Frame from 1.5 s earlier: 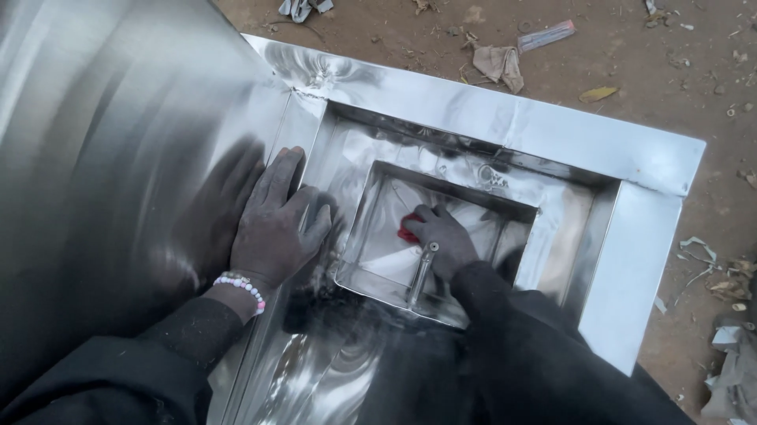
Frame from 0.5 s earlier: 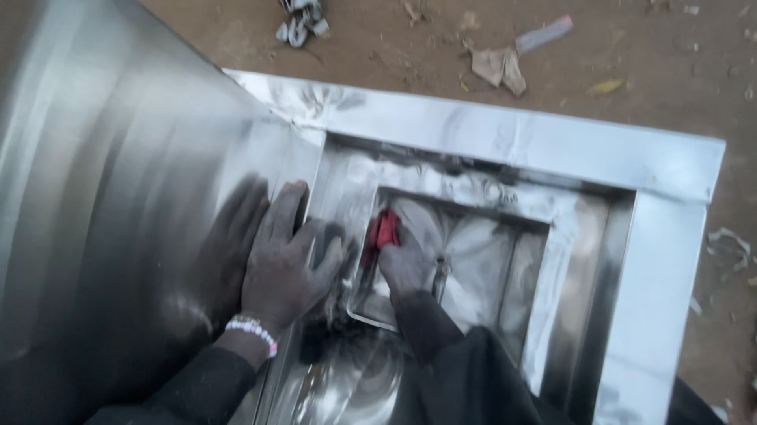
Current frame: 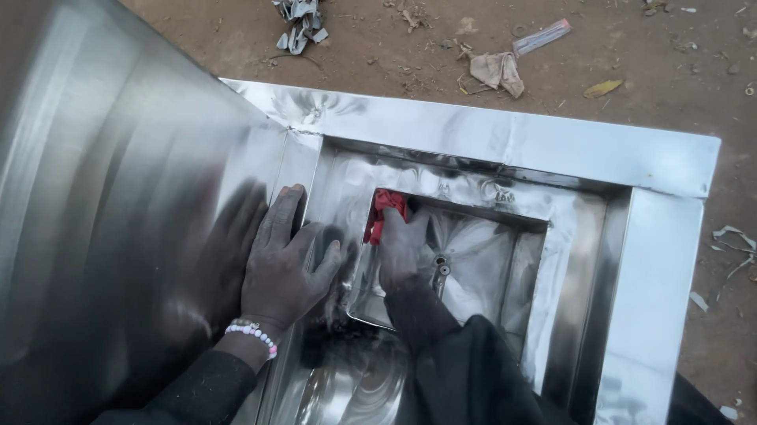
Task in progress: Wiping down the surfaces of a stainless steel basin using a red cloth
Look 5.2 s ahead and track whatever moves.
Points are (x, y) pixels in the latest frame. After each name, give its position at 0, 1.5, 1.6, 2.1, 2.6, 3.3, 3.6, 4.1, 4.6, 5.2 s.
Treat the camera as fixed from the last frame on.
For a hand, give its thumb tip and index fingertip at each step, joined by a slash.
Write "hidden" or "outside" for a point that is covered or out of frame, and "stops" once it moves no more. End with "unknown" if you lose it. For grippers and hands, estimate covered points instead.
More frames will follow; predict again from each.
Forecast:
red cloth: (388, 207) (378, 255) (368, 283) (374, 261) (359, 311) (426, 305) (433, 280) (439, 280) (462, 246) (423, 283)
right hand: (384, 206)/(406, 203) (379, 270)/(384, 259) (385, 272)/(389, 261) (369, 272)/(372, 247) (350, 350)/(349, 311) (421, 309)/(421, 289) (434, 277)/(442, 254) (456, 215)/(423, 256) (480, 205)/(483, 218) (430, 274)/(435, 266)

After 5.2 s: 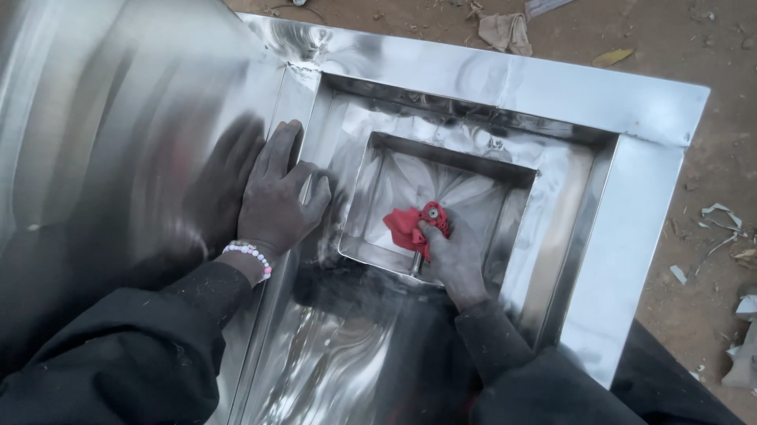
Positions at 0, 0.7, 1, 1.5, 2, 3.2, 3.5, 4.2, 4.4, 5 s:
red cloth: (415, 228) (412, 254) (419, 255) (420, 260) (440, 262) (432, 268) (439, 274) (385, 270) (373, 239) (365, 241)
right hand: (422, 219)/(428, 213) (406, 265)/(415, 261) (411, 267)/(423, 251) (412, 270)/(423, 266) (437, 261)/(439, 252) (443, 272)/(417, 253) (444, 294)/(420, 278) (382, 261)/(385, 270) (367, 230)/(363, 236) (341, 260)/(356, 262)

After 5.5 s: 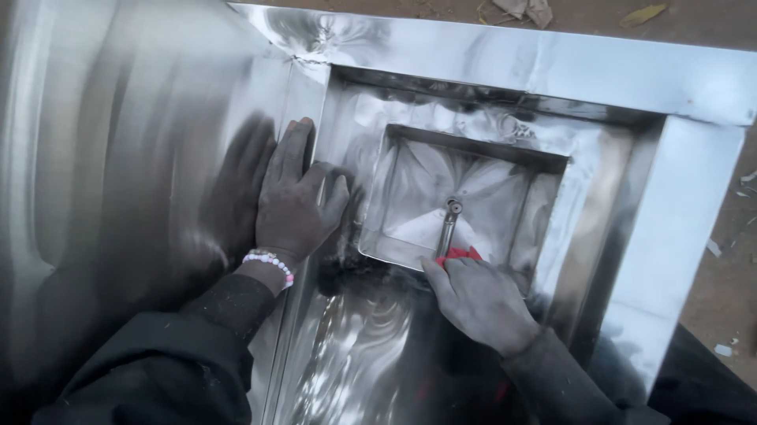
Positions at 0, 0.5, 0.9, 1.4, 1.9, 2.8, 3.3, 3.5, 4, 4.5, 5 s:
red cloth: (459, 256) (446, 248) (456, 260) (500, 273) (493, 249) (481, 209) (479, 194) (481, 197) (471, 226) (464, 258) (449, 202)
left hand: (338, 178)/(333, 177) (345, 175)/(335, 168) (343, 173)/(333, 169) (338, 172)/(335, 169) (334, 174)/(329, 169) (336, 171)/(332, 165) stops
right hand: (433, 278)/(442, 267) (449, 262)/(431, 260) (469, 266)/(457, 266) (509, 247)/(506, 253) (489, 231)/(494, 242) (488, 211)/(502, 204) (484, 197)/(489, 197) (497, 188)/(504, 186) (483, 218)/(485, 211) (462, 266)/(460, 253) (452, 212)/(448, 203)

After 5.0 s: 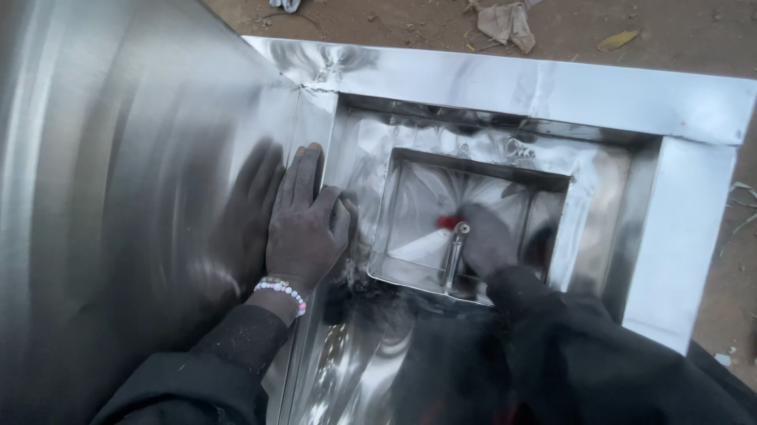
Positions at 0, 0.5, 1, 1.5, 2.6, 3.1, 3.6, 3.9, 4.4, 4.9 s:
red cloth: (448, 222) (489, 183) (433, 184) (405, 207) (434, 265) (460, 221) (378, 139) (347, 140) (369, 123) (574, 153)
left hand: (338, 197)/(339, 190) (342, 199)/(339, 189) (345, 196)/(338, 188) (344, 199)/(338, 189) (338, 200)/(334, 193) (341, 199)/(337, 191) (341, 199)/(334, 192) (340, 200)/(335, 191) (328, 199)/(335, 174) (335, 204)/(337, 196)
right hand: (452, 232)/(448, 223) (489, 191)/(499, 185) (434, 189)/(436, 177) (423, 222)/(406, 216) (433, 271)/(432, 257) (465, 227)/(465, 211) (371, 150)/(380, 131) (346, 158)/(337, 134) (373, 143)/(375, 132) (567, 169)/(575, 191)

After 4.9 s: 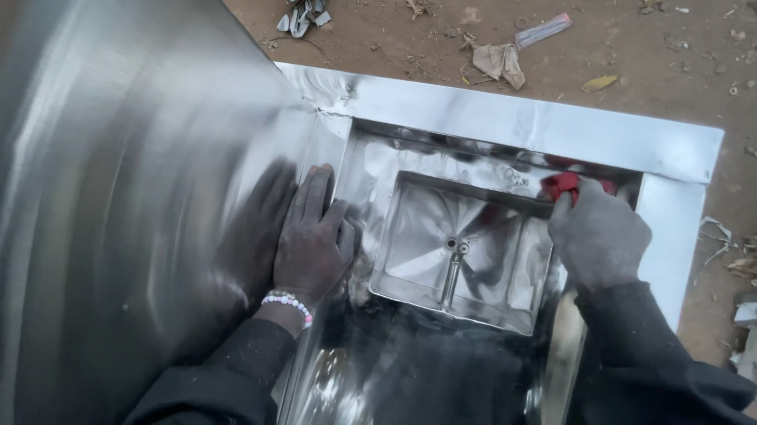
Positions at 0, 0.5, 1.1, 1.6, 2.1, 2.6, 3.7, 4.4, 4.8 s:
red cloth: (568, 185) (568, 198) (570, 236) (513, 251) (455, 182) (498, 312) (362, 286) (379, 256) (349, 284)
left hand: (346, 222)/(348, 215) (340, 228)/(343, 217) (344, 227)/(346, 220) (340, 222)/(344, 208) (342, 222)/(346, 208) (340, 226)/(344, 220) (340, 225)/(340, 222) (342, 221)/(342, 209) (345, 215)/(338, 179)
right hand: (562, 200)/(568, 220) (591, 209)/(597, 214) (584, 252)/(591, 268) (513, 274)/(518, 254) (467, 190)/(468, 180) (509, 310)/(505, 310) (379, 317)/(366, 287) (370, 254)/(376, 246) (357, 339)/(347, 279)

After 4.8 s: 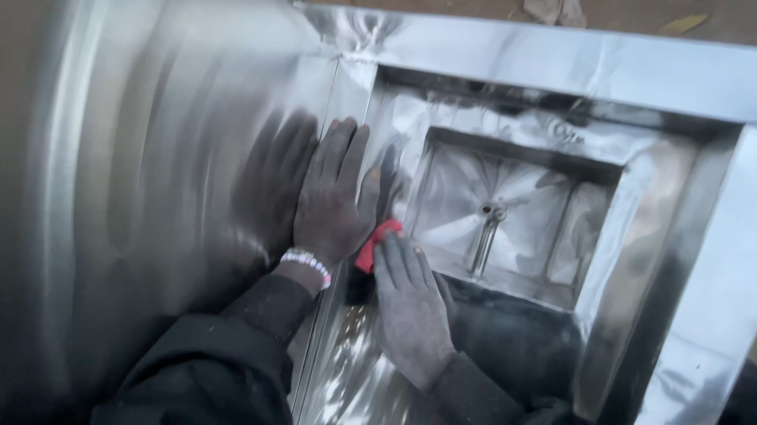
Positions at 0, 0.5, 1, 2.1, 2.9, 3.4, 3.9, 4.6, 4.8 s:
red cloth: (377, 243) (355, 308) (464, 273) (511, 260) (372, 212) (462, 130) (413, 79) (400, 82) (396, 93)
left hand: (375, 170)/(368, 129) (382, 169)/(372, 133) (390, 173)/(376, 135) (448, 242)/(434, 212) (398, 215)/(364, 210) (438, 125)/(439, 128) (406, 91)/(409, 97) (404, 106)/(393, 104) (407, 120)/(375, 81)
right hand: (384, 299)/(375, 239) (388, 342)/(354, 302) (474, 334)/(442, 303) (506, 267)/(507, 242) (488, 296)/(485, 313) (493, 288)/(484, 297) (511, 269)/(507, 288) (530, 261)/(517, 284) (529, 260)/(516, 282)

